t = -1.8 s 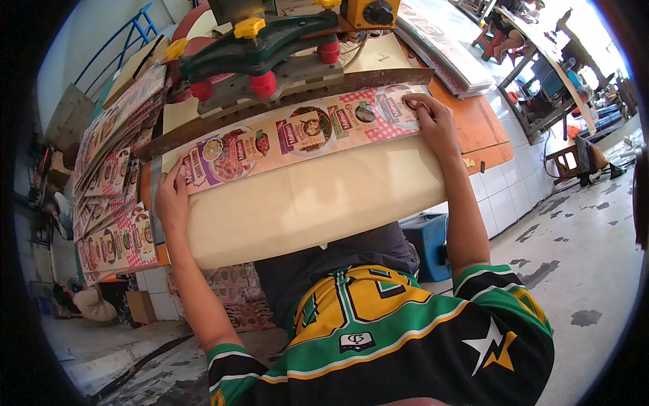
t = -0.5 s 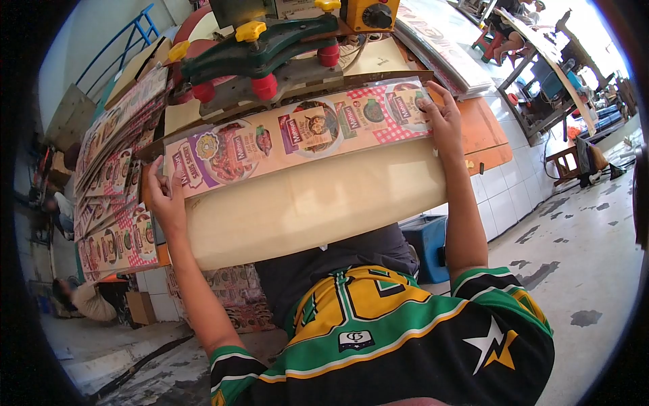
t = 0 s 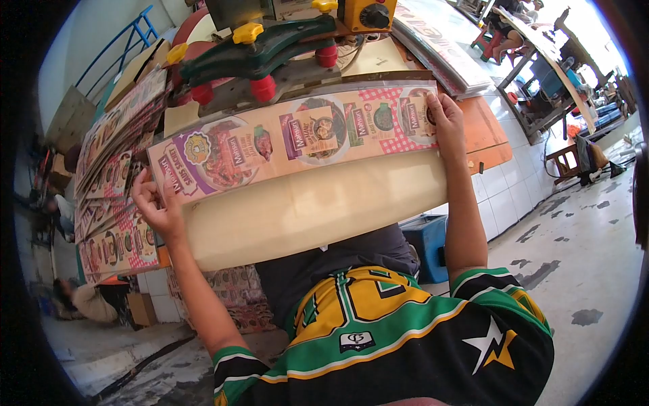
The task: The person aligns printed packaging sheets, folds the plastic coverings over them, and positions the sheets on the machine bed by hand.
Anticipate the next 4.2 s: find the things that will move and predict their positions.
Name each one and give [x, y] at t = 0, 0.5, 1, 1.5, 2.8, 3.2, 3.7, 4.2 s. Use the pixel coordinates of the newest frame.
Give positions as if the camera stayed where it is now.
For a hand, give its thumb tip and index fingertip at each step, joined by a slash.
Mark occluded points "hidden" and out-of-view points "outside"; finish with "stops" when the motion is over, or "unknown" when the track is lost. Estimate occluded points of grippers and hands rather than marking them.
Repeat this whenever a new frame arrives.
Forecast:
left hand: [169, 178]/[145, 169] [165, 182]/[138, 175] [165, 187]/[139, 179] [163, 190]/[136, 184] [161, 180]/[142, 173] [162, 180]/[145, 172] [158, 180]/[139, 173] [158, 182]/[139, 175]
right hand: [429, 96]/[425, 109] [438, 95]/[433, 106] [442, 97]/[437, 107] [452, 98]/[444, 109] [443, 96]/[439, 107] stops

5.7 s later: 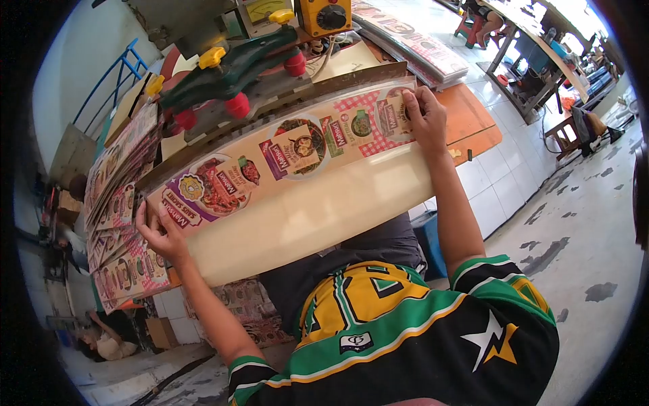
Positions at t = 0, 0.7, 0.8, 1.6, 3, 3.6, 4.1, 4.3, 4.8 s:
printed packaging sheet in clear plastic: [280, 152] [278, 154] [278, 154] [277, 154] [301, 249] [292, 248] [305, 249] stops
left hand: [160, 209]/[145, 203] [157, 211]/[144, 205] [157, 211]/[143, 205] [156, 212]/[141, 207] [162, 301]/[164, 297] [282, 186]/[276, 177] [301, 177]/[299, 170] [301, 182]/[298, 174] [301, 181]/[297, 176]
right hand: [406, 92]/[411, 102] [406, 93]/[409, 100] [407, 93]/[408, 100] [407, 92]/[409, 100] [396, 141]/[391, 127] [326, 194]/[327, 177] [330, 195]/[331, 180] [328, 196]/[329, 180] [324, 195]/[325, 177]

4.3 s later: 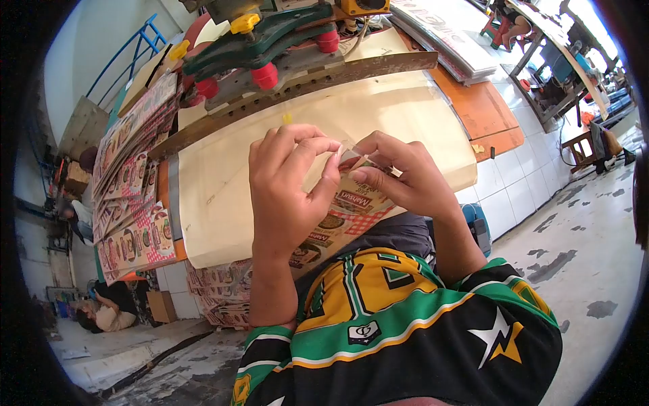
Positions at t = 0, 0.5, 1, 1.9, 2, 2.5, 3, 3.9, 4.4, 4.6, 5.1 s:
printed packaging sheet in clear plastic: [327, 228] [329, 232] [333, 232] [322, 230] [320, 231] [317, 234] [324, 237] [329, 235] [314, 240] [306, 236] [317, 237]
left hand: [331, 157]/[329, 147] [330, 156]/[328, 150] [323, 149]/[319, 142] [326, 153]/[328, 159] [325, 154]/[327, 160] [329, 173]/[332, 183] [326, 178]/[332, 185] [330, 179]/[338, 178] [276, 179]/[293, 184] [243, 181]/[261, 186] [181, 235]/[192, 239]
right hand: [356, 174]/[359, 158] [353, 173]/[355, 154] [350, 176]/[352, 154] [350, 188]/[349, 169] [350, 190]/[349, 171] [348, 208]/[348, 190] [350, 218]/[345, 203] [342, 213]/[339, 199] [322, 214]/[327, 202] [325, 216]/[335, 204] [361, 227]/[367, 210]

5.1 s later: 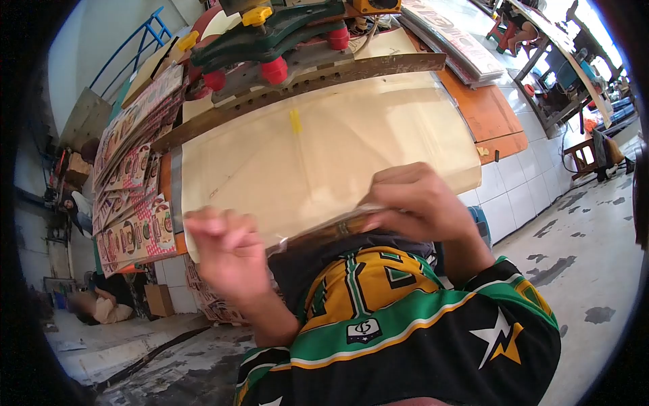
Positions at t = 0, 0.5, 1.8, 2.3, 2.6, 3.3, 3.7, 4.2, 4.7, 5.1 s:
printed packaging sheet in clear plastic: [324, 233] [425, 179] [364, 129] [362, 129] [363, 129] [362, 131] [361, 144] [358, 148] [357, 146] [350, 149]
left hand: [185, 227]/[196, 232] [107, 288]/[109, 285] [206, 153]/[212, 149] [214, 150]/[221, 157] [212, 152]/[219, 159] [207, 154]/[214, 162] [208, 162]/[215, 167] [203, 161]/[211, 163] [189, 166]/[206, 166] [174, 182]/[185, 175]
right hand: [370, 225]/[376, 207] [551, 111]/[538, 106] [483, 107]/[471, 100] [480, 111]/[469, 106] [477, 110]/[467, 106] [477, 109]/[467, 105] [477, 108]/[466, 107] [476, 110]/[464, 108] stops

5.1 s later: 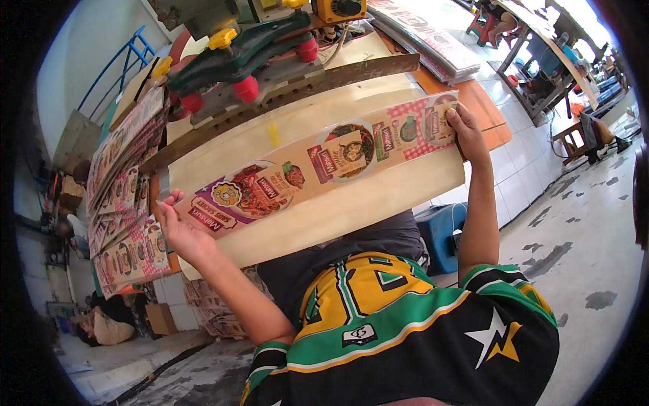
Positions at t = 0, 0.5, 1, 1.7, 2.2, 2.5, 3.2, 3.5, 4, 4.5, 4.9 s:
printed packaging sheet in clear plastic: [324, 160] [337, 152] [343, 151] [342, 160] [204, 239] [178, 272] [133, 261] [133, 265] [131, 261] stops
left hand: [161, 204]/[171, 197] [134, 262]/[136, 250] [205, 319]/[207, 317] [185, 298]/[178, 296] [227, 290]/[209, 253] [184, 289]/[174, 275] [130, 268]/[136, 280] [147, 243]/[136, 236] [143, 237]/[131, 231] [142, 240]/[133, 233] [135, 237]/[130, 233]
right hand: [449, 109]/[438, 106] [457, 107]/[444, 103] [458, 107]/[446, 102] [471, 118]/[459, 106] [344, 189]/[324, 174] [345, 201]/[344, 210] [364, 176]/[364, 184] stops

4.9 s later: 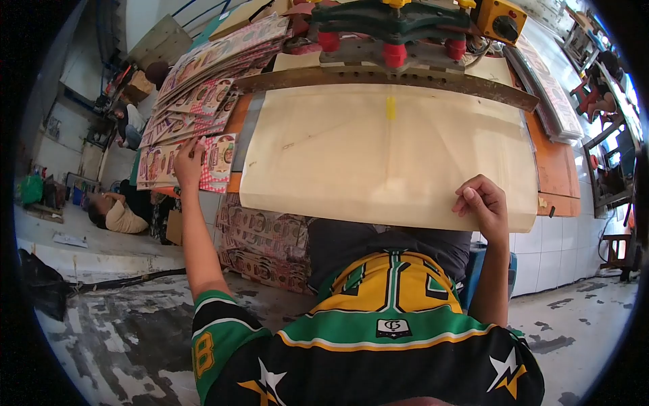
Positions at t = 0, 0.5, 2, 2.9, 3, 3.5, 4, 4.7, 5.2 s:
printed packaging sheet in clear plastic: [182, 162] [182, 154] [190, 145] stops
printed packaging sheet in clear plastic: hidden hidden [545, 75] [547, 72] [548, 72] [564, 70] [623, 144] [419, 160] [385, 145]
left hand: [201, 144]/[196, 138] [199, 137]/[197, 133] [199, 191]/[196, 181] [208, 190]/[207, 179] [208, 190]/[207, 180] [208, 192]/[208, 181] [215, 186]/[217, 173] [240, 158]/[246, 143] [242, 136]/[255, 116]
right hand: [467, 189]/[461, 194] [467, 188]/[461, 194] [583, 134]/[582, 132] [586, 117]/[583, 125] [589, 113]/[583, 119] [609, 122]/[608, 116] [617, 236]/[618, 221] [561, 164]/[549, 153] [515, 135]/[502, 129]

